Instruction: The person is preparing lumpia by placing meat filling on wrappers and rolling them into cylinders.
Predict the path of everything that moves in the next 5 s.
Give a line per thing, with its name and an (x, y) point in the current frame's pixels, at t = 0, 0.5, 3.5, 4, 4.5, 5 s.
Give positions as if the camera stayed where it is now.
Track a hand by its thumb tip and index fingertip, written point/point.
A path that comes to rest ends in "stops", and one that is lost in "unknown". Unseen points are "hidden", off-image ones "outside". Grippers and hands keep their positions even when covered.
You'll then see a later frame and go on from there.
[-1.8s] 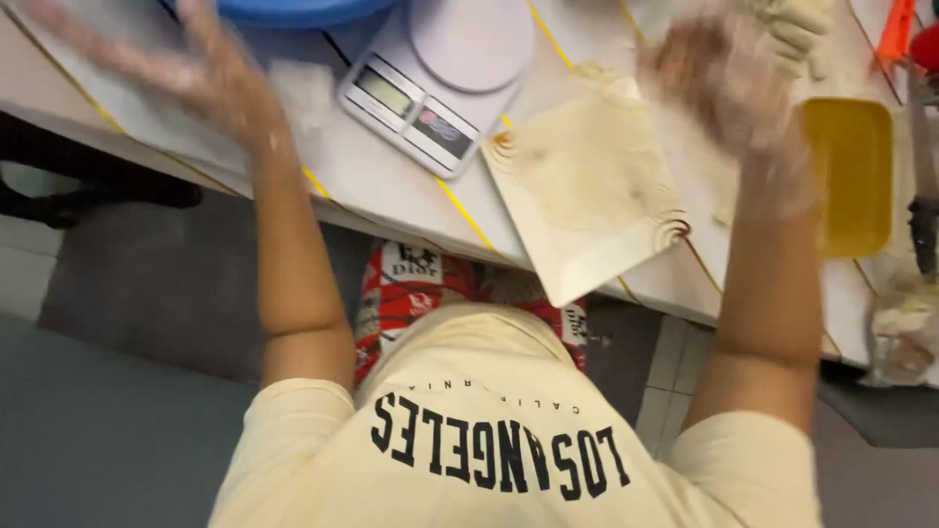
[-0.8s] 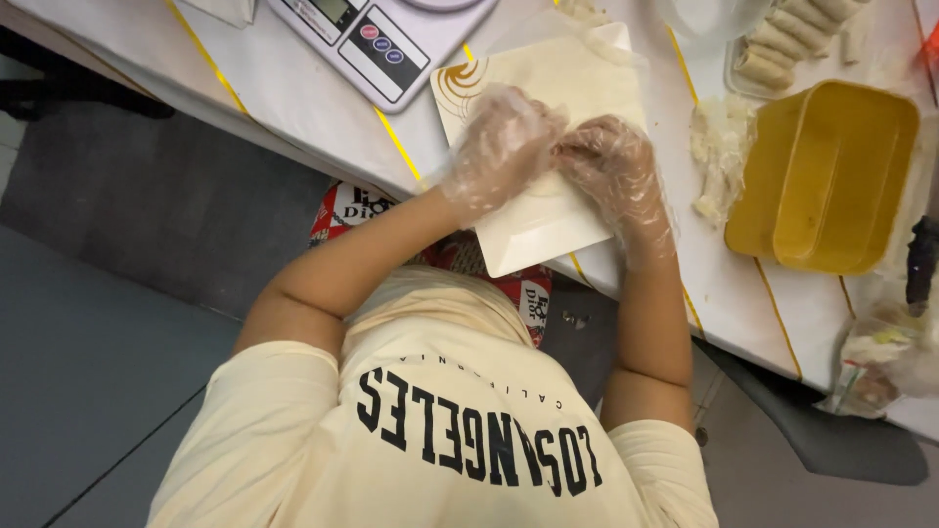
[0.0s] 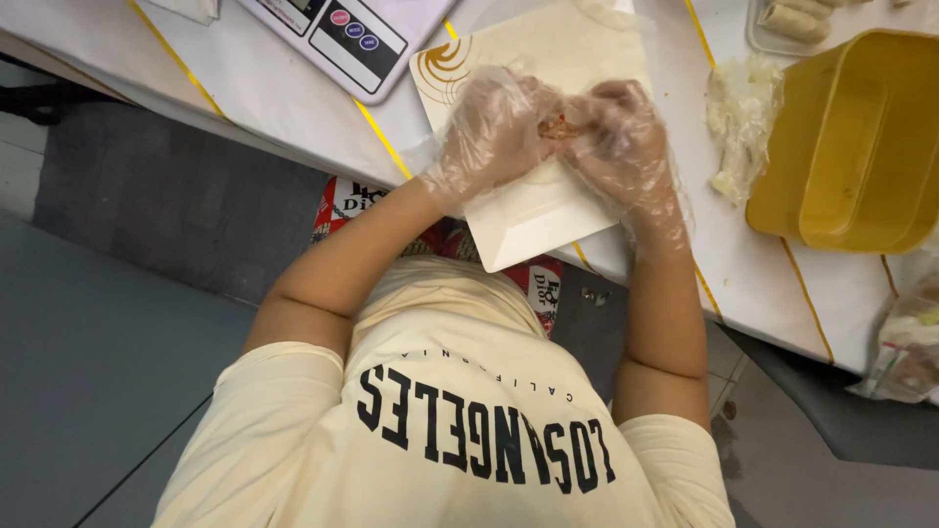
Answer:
left hand: (570, 140)/(555, 108) (532, 108)/(535, 115) (566, 118)/(561, 121) (530, 118)/(525, 100) (548, 120)/(541, 108) (554, 119)/(550, 112)
right hand: (556, 142)/(570, 102) (562, 141)/(569, 131) (594, 133)/(592, 119) (567, 139)/(578, 118) (557, 135)/(570, 121) (572, 138)/(574, 121)

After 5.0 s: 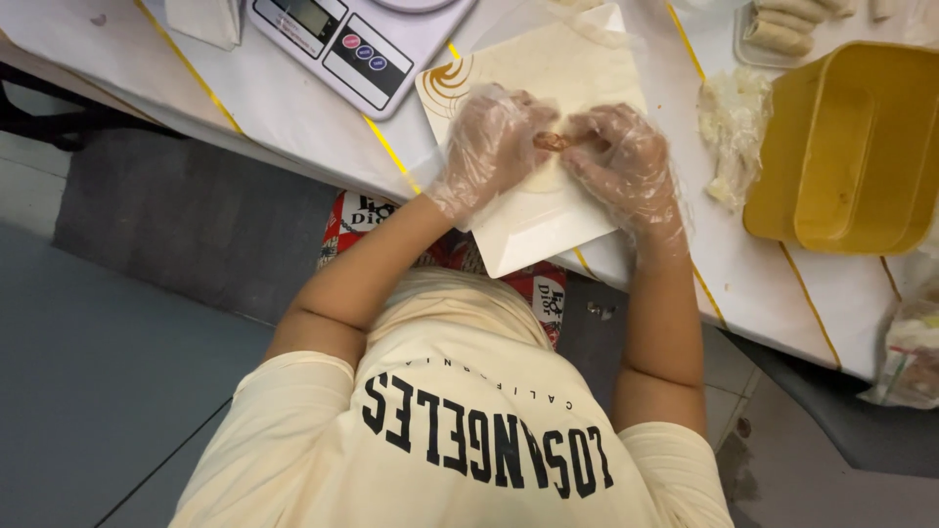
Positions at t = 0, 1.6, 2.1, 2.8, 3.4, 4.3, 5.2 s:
left hand: (551, 130)/(547, 123) (549, 128)/(551, 123) (545, 141)/(542, 129) (540, 152)/(537, 143) (552, 134)/(536, 131) (544, 116)/(538, 116) (543, 116)/(536, 135)

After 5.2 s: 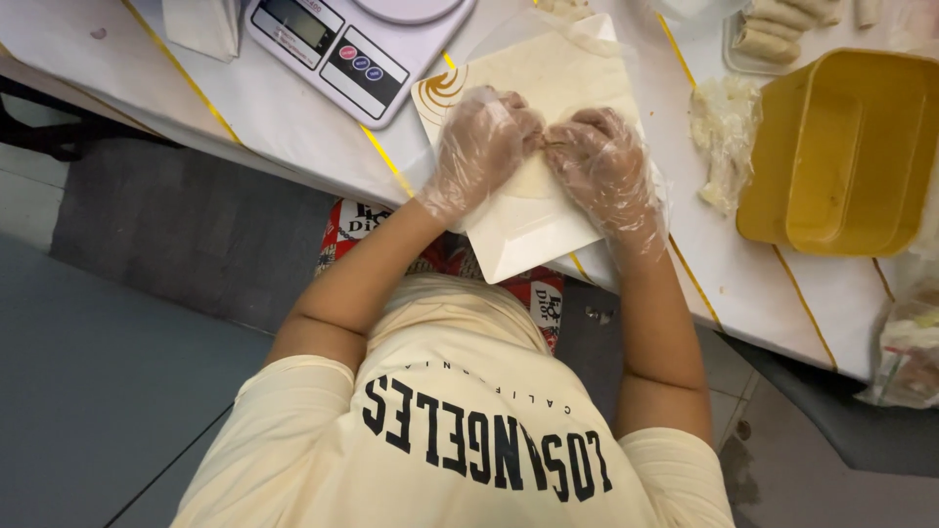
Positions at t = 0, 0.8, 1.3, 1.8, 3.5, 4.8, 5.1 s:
thin pale lumpia wrapper: (549, 95) (549, 95) (549, 95) (549, 95) (549, 95) (549, 95) (545, 121)
left hand: (537, 121)/(530, 139) (550, 129)/(530, 126) (501, 110)/(494, 123) (539, 119)/(534, 126) (483, 107)/(485, 98) (449, 81)/(456, 75) (414, 100)/(414, 87)
right hand: (546, 141)/(554, 131) (553, 142)/(555, 126) (566, 138)/(559, 136) (569, 136)/(564, 129) (556, 142)/(559, 127) (606, 121)/(605, 108) (499, 163)/(517, 151)

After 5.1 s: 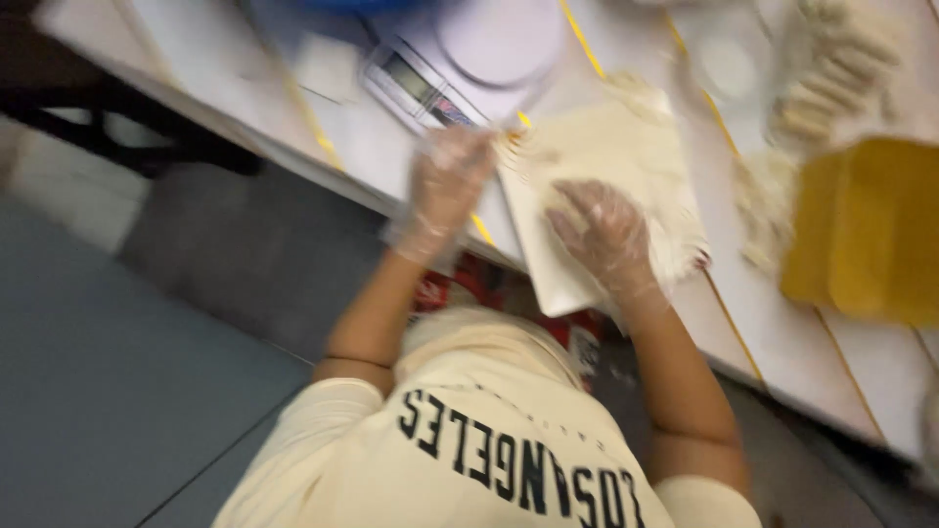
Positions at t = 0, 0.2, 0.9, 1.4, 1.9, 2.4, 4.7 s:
thin pale lumpia wrapper: (605, 173) (615, 189) (610, 184) (612, 182) (615, 176) (608, 172) (622, 158)
left hand: (490, 147)/(493, 136) (496, 151)/(496, 143) (498, 161)/(497, 153) (509, 170)/(513, 163) (509, 170)/(517, 164) (527, 178)/(534, 173) (534, 141)/(574, 129)
right hand: (560, 205)/(582, 193) (557, 217)/(553, 181) (561, 182)/(562, 182) (553, 199)/(551, 190) (542, 181)/(548, 177) (559, 177)/(567, 169) (685, 162)/(700, 159)

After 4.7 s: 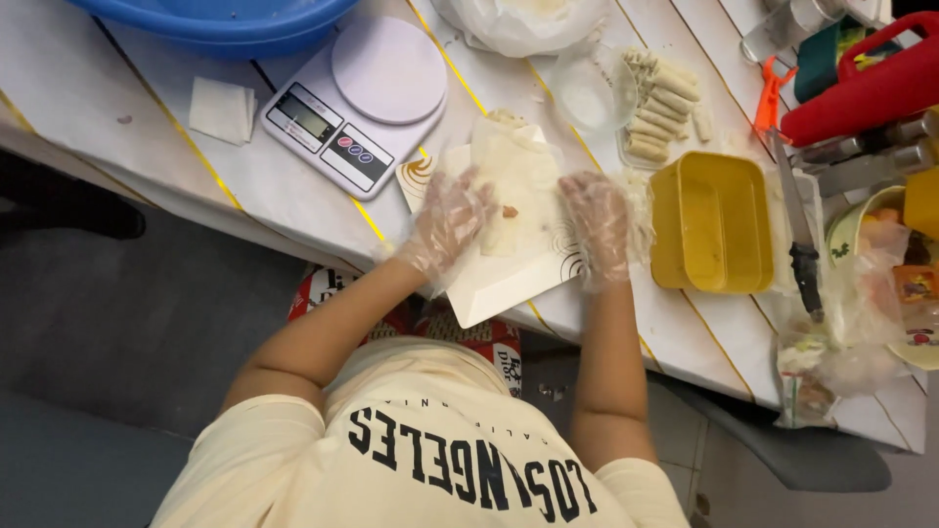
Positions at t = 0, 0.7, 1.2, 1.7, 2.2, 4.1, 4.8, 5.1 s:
thin pale lumpia wrapper: (514, 191) (502, 189) (502, 194) (503, 183) (505, 186) (500, 193) stops
left hand: (435, 181)/(468, 168) (446, 199)/(475, 192) (474, 221)/(479, 219) (475, 174)/(464, 174) (504, 136)/(497, 134) (468, 214)/(467, 212) (470, 210)/(472, 203) (467, 199)/(477, 194)
right hand: (564, 189)/(575, 186) (519, 183)/(518, 150) (524, 179)/(523, 160) (486, 230)/(489, 213) (499, 221)/(498, 218) (511, 210)/(488, 191) (489, 184)/(465, 149) (538, 222)/(505, 195)

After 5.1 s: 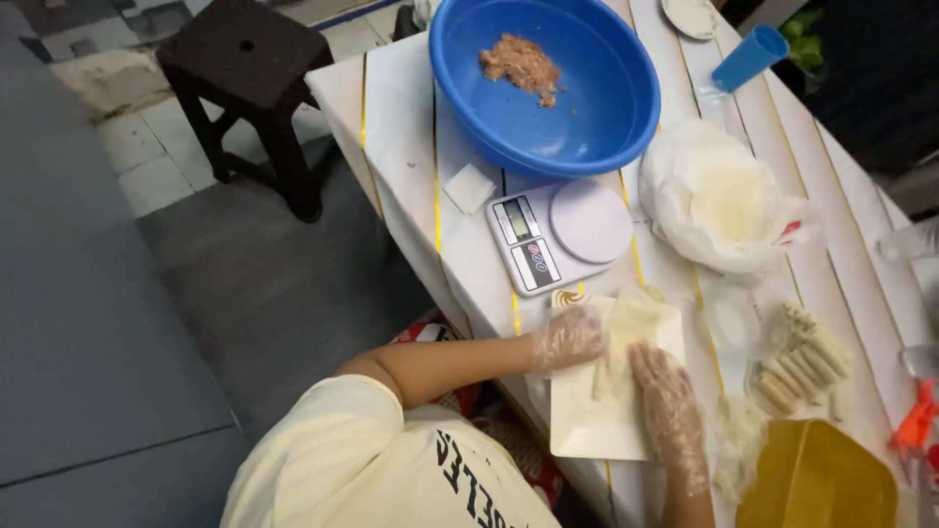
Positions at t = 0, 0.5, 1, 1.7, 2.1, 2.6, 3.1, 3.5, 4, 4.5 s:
left hand: (595, 333)/(605, 333) (589, 337)/(592, 340) (586, 352)/(580, 353) (607, 366)/(594, 372) (587, 371)/(590, 362) (590, 363)/(581, 355) (607, 366)/(604, 362) (608, 362)/(608, 359) (594, 353)/(583, 357) (598, 356)/(585, 352)
right hand: (653, 386)/(634, 348) (650, 378)/(630, 346) (690, 371)/(662, 340) (618, 403)/(617, 375) (617, 387)/(619, 386) (625, 365)/(628, 368) (623, 363)/(635, 361) (609, 370)/(617, 374) (613, 361)/(620, 356) (610, 358)/(615, 354)

